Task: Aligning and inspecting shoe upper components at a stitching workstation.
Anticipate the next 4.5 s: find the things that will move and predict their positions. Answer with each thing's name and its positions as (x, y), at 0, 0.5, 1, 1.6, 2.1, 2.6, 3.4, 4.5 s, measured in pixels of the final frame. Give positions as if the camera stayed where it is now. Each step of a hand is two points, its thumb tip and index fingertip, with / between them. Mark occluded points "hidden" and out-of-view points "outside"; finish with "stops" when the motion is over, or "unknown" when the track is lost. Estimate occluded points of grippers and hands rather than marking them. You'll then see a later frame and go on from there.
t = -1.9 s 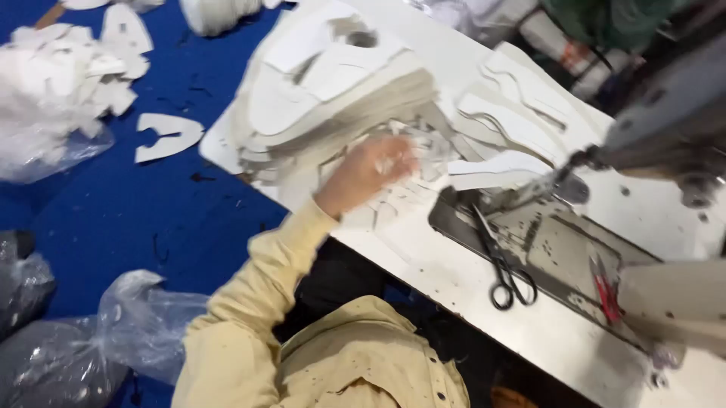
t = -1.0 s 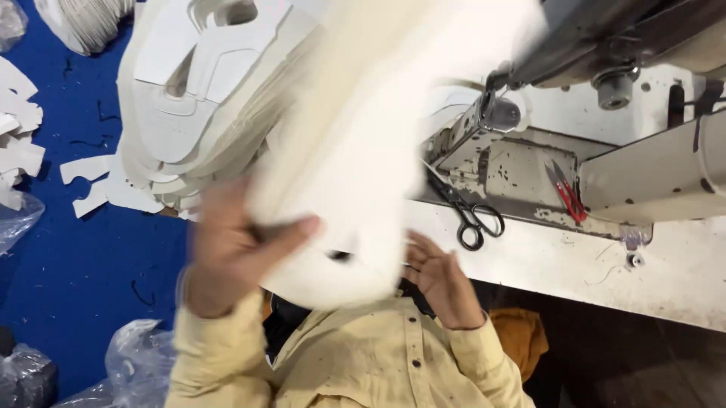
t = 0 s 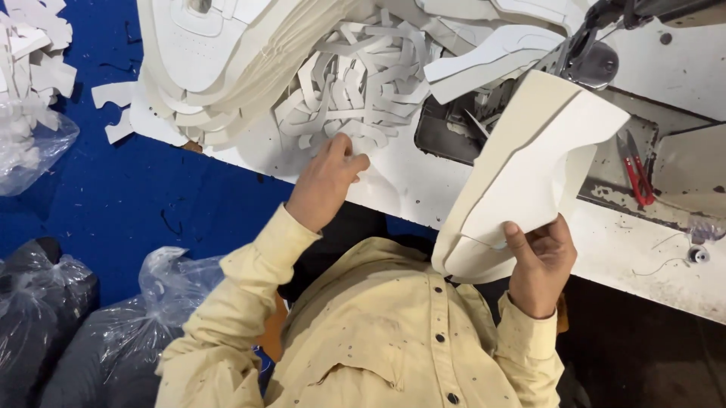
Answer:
white shoe upper with beige lining: (522, 176) (512, 171) (509, 174) (522, 149) (512, 167) (507, 171) (499, 175) (493, 178)
narrow white angled strip: (361, 142) (395, 187) (447, 205) (481, 188) (495, 187) (492, 195) (485, 201) (480, 200)
left hand: (355, 177)/(363, 163) (375, 178)/(384, 170) (461, 223)/(451, 200) (492, 197)/(479, 192) (498, 189)/(463, 142) (492, 187)/(488, 169) (480, 188)/(476, 177) (476, 179)/(473, 172)
right hand: (507, 223)/(526, 203) (503, 212)/(509, 191) (491, 214)/(504, 193) (490, 207)/(508, 180) (502, 212)/(511, 190) (491, 218)/(507, 191) (493, 215)/(496, 194) (496, 208)/(498, 190)

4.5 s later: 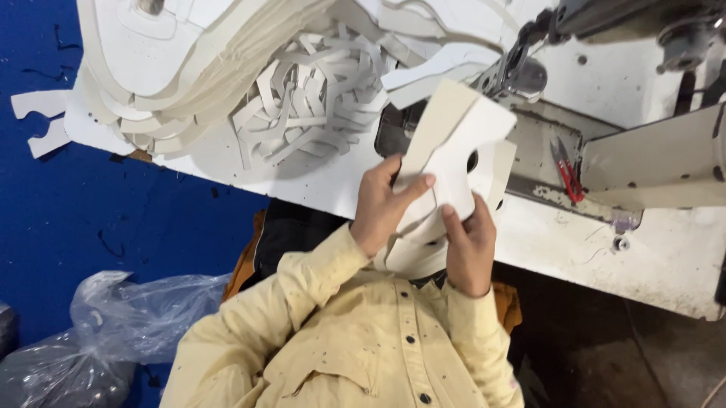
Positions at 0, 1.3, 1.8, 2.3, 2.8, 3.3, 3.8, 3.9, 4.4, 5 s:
white shoe upper with beige lining: (448, 176) (446, 168) (447, 172) (493, 168) (478, 134) (474, 105) (472, 98) (474, 98) (461, 108) (451, 120)
narrow white angled strip: (437, 198) (432, 197) (436, 198) (461, 199) (458, 131) (457, 101) (460, 87) (462, 85) (483, 86) (476, 90)
left hand: (432, 178)/(430, 172) (426, 168)/(425, 161) (429, 177)/(427, 172) (461, 180)/(461, 159) (483, 112)/(486, 68) (484, 83)/(489, 47) (485, 74)/(491, 32) (486, 72)/(491, 29) (487, 78)/(482, 44) (495, 68)/(486, 33)
right hand: (452, 205)/(452, 189) (443, 199)/(442, 181) (444, 207)/(447, 189) (458, 221)/(463, 211) (461, 149)/(450, 139) (463, 108)/(449, 105) (467, 95)/(453, 92) (468, 93)/(454, 91) (481, 99)/(469, 95) (504, 90)/(481, 99)

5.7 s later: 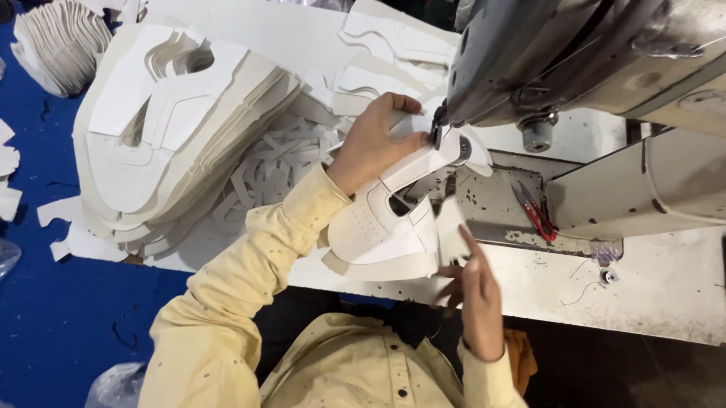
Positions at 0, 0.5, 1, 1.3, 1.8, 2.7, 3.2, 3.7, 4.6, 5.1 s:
white shoe upper with beige lining: (403, 204) (456, 193) (435, 189) (421, 183) (421, 183) (421, 183) (426, 176) (424, 186) (428, 175) (435, 186)
white shoe upper with beige lining: (380, 85) (380, 85) (380, 85) (380, 85) (258, 74) (279, 74) stops
narrow white angled strip: (417, 164) (427, 167) (427, 171) (438, 176) (438, 176) (438, 176) (433, 177) (429, 182) (434, 166) (434, 162)
black scissors: (463, 248) (463, 248) (451, 271) (445, 283) (407, 266) (466, 272) stops
left hand: (426, 140)/(413, 109) (423, 152)/(401, 122) (411, 182)/(385, 147) (372, 126)/(361, 117) (327, 129)/(306, 116) (378, 164)/(359, 115) (418, 210)/(404, 163) (424, 170)/(412, 149) (425, 164)/(411, 124) (422, 176)/(411, 135)
right hand: (474, 256)/(465, 229) (515, 243)/(526, 206) (453, 271)/(463, 252) (441, 281)/(452, 268) (398, 268)/(399, 268) (487, 250)/(490, 235) (425, 229)/(453, 192) (415, 237)/(444, 191) (431, 215)/(446, 175) (489, 207)/(521, 180)

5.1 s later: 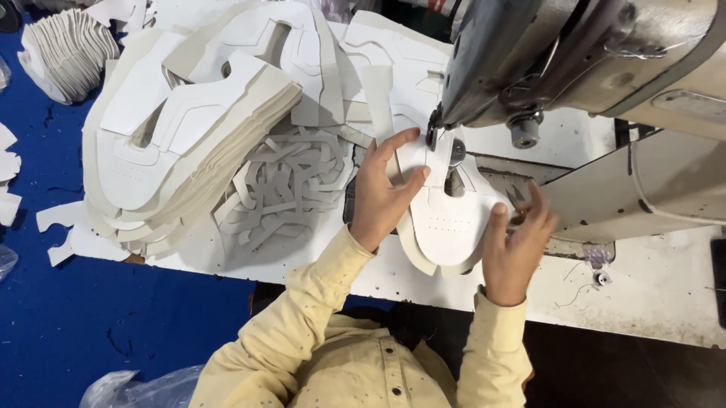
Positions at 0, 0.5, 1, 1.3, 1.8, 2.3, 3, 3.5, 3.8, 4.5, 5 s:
white shoe upper with beige lining: (437, 181) (466, 170) (462, 175) (464, 169) (457, 173) (458, 175) (456, 151) (408, 146) (420, 145) (429, 170) (423, 178)
narrow white angled strip: (437, 159) (437, 155) (439, 159) (440, 159) (437, 161) (437, 160) (444, 141) (386, 126) (398, 124) (408, 175) (410, 190)
left hand: (424, 171)/(415, 132) (427, 170)/(417, 133) (427, 171)/(417, 134) (429, 171)/(420, 134) (425, 177)/(415, 139) (424, 174)/(410, 131) (431, 150)/(420, 100) (396, 193)/(386, 153) (372, 119)/(362, 106) (408, 201)/(398, 189) (413, 219)/(412, 191)
right hand: (489, 203)/(520, 178) (493, 212)/(536, 181) (492, 212)/(532, 178) (488, 214)/(528, 179) (480, 221)/(505, 191) (477, 225)/(498, 191) (489, 194)/(506, 157) unknown

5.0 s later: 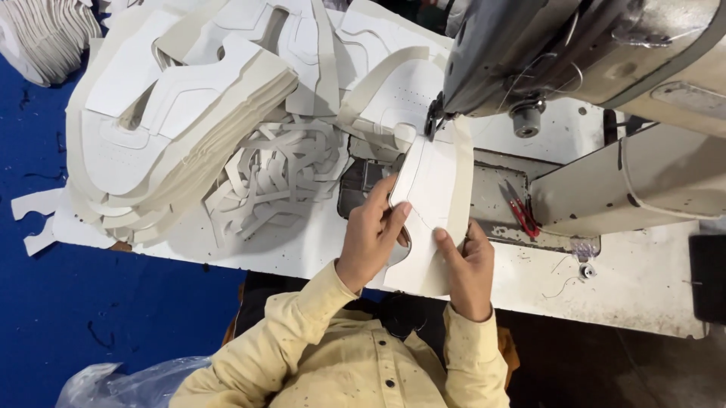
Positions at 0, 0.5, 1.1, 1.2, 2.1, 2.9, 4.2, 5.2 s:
white shoe upper with beige lining: (420, 164) (421, 160) (426, 154) (426, 152) (423, 134) (415, 124) (386, 93) (386, 93)
white shoe upper with beige lining: (153, 104) (153, 104) (153, 104) (153, 104) (153, 104) (153, 104) (139, 82) (430, 238)
narrow white angled strip: (406, 176) (410, 168) (415, 155) (415, 150) (412, 146) (420, 127) hidden hidden
left hand: (409, 204)/(408, 177) (412, 189)/(410, 161) (417, 172)/(416, 146) (419, 166)/(418, 142) (417, 184)/(402, 145) (407, 153)/(410, 125) (141, 92)/(62, 94) (390, 271)/(387, 240)
right hand: (439, 229)/(442, 217) (451, 210)/(450, 197) (456, 190)/(455, 179) (459, 184)/(456, 174) (441, 173)/(436, 171) (437, 155)/(465, 121) (452, 205)/(478, 174) (483, 282)/(514, 267)

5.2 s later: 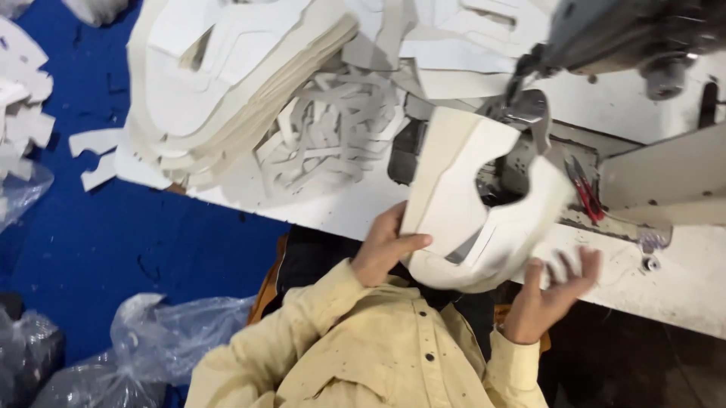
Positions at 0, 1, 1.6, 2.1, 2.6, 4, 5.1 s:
white shoe upper with beige lining: (482, 204) (473, 216) (475, 203) (491, 191) (483, 182) (470, 202) (466, 197)
narrow white angled strip: hidden hidden (353, 161) (446, 209) (459, 203) (449, 226) (431, 218)
left hand: (430, 237)/(429, 206) (342, 123)/(334, 114) (362, 158)/(348, 154) (443, 232)/(442, 224) (463, 219)/(443, 207) (449, 201)/(445, 196) (433, 194)/(426, 192)
right hand: (527, 256)/(564, 243) (466, 239)/(470, 231) (466, 231)/(482, 213) (465, 225)/(482, 197) (466, 224)/(465, 203) (463, 229)/(460, 211) (442, 224)/(445, 210)

